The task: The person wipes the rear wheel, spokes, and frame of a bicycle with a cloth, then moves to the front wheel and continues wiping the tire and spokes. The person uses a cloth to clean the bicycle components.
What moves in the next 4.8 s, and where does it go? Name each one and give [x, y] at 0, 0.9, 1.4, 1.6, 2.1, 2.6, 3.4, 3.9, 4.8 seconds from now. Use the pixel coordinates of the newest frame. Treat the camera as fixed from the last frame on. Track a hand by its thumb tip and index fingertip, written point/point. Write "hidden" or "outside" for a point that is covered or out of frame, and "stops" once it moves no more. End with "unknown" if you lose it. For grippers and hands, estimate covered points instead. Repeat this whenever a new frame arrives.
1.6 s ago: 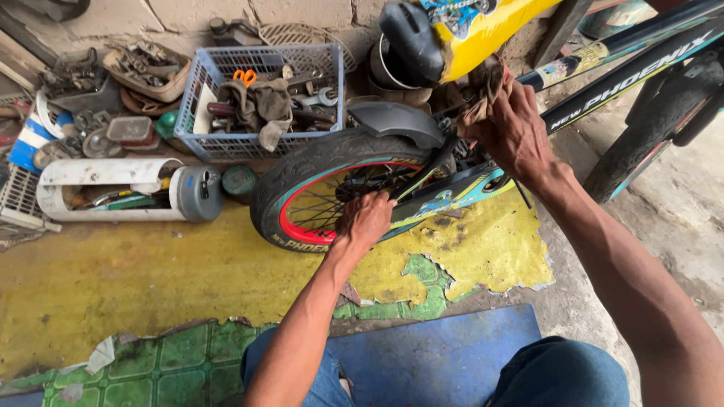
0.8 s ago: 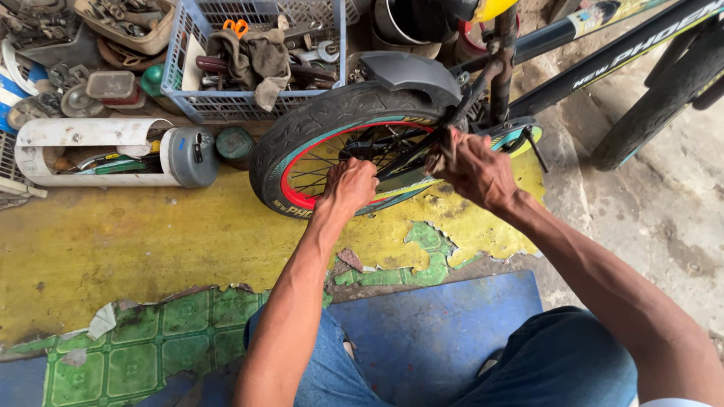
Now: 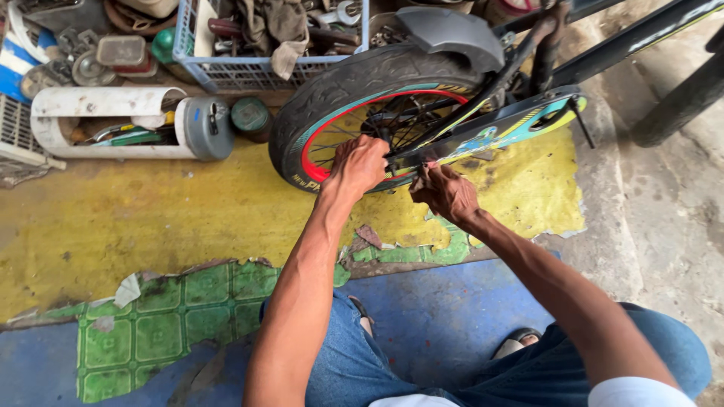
brown cleaning cloth: [424, 177] [353, 193] [363, 199] [334, 209] [367, 211] [380, 206] [363, 205] [352, 208] [338, 205]
black bicycle with red rims: [481, 96] [465, 109] [466, 109] [467, 107] [456, 106] [445, 107] [450, 116] [456, 117] [458, 114]
left hand: [383, 157]/[383, 152] [350, 121]/[322, 84] [349, 120]/[320, 85] [346, 120]/[317, 84] [332, 120]/[292, 87] [313, 121]/[273, 87] [361, 134]/[318, 96] [364, 144]/[329, 102] [356, 139]/[338, 82]
right hand: [416, 193]/[422, 170] [348, 190]/[354, 181] [363, 197]/[357, 188] [341, 203]/[345, 203] [374, 192]/[368, 193] [377, 191]/[373, 190] [360, 191]/[360, 196] [352, 193]/[353, 194] [342, 186]/[339, 189]

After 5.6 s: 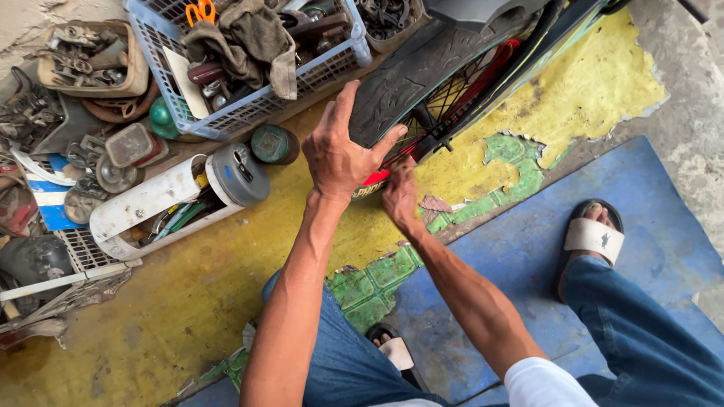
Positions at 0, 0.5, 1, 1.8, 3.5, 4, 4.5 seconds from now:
brown cleaning cloth: [396, 172] [423, 178] [393, 176] [382, 176] hidden hidden hidden
black bicycle with red rims: [498, 62] [494, 66] [495, 70] [498, 59] [494, 49] [499, 45] [500, 54]
left hand: [402, 130]/[356, 82] [402, 127]/[356, 80] [400, 127]/[354, 80] [403, 122]/[356, 76] [368, 169]/[337, 150] [414, 119]/[365, 98] [436, 98]/[379, 73]
right hand: [396, 171]/[394, 155] [423, 164]/[424, 161] [389, 171]/[388, 159] [391, 146]/[383, 132] unknown

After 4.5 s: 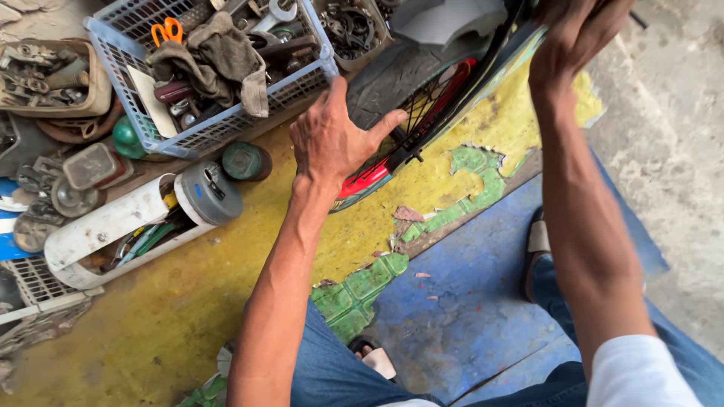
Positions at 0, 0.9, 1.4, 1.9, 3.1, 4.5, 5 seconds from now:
brown cleaning cloth: hidden [404, 176] [351, 206] [394, 184] [395, 185] [507, 17] hidden
left hand: [403, 114]/[348, 91] [398, 116]/[342, 92] [397, 110]/[340, 85] [401, 109]/[343, 82] [404, 109]/[347, 87] [396, 111]/[342, 86] [363, 151]/[323, 120]

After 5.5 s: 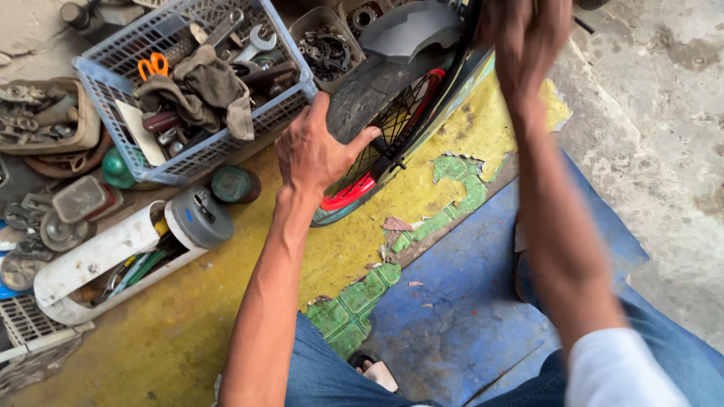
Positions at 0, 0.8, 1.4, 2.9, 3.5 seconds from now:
brown cleaning cloth: hidden [422, 171] [398, 181] [383, 191] [332, 221]

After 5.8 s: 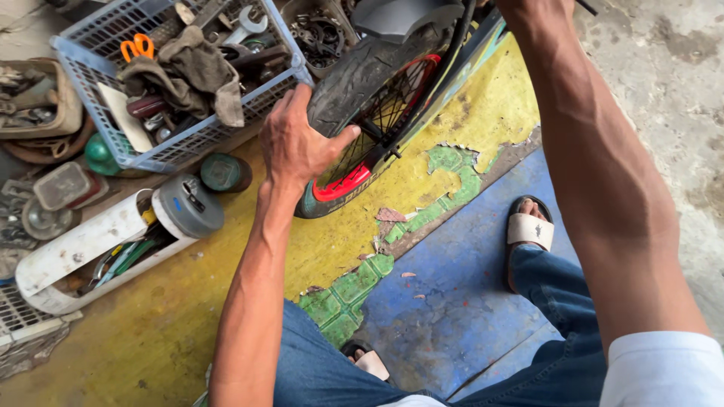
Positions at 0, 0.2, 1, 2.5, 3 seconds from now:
brown cleaning cloth: hidden [482, 8] [409, 159] [320, 217] [416, 149]

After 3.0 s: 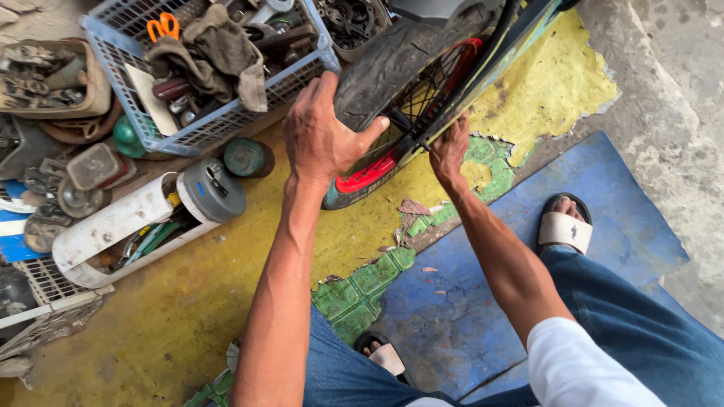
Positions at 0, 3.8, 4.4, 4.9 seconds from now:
brown cleaning cloth: [445, 138] outside [441, 137] [424, 155]
left hand: [384, 120]/[342, 87] [398, 101]/[358, 48] [401, 108]/[359, 52] [402, 110]/[361, 55]
right hand: [437, 121]/[450, 106] outside [443, 127]/[441, 113] [415, 146]/[414, 124]

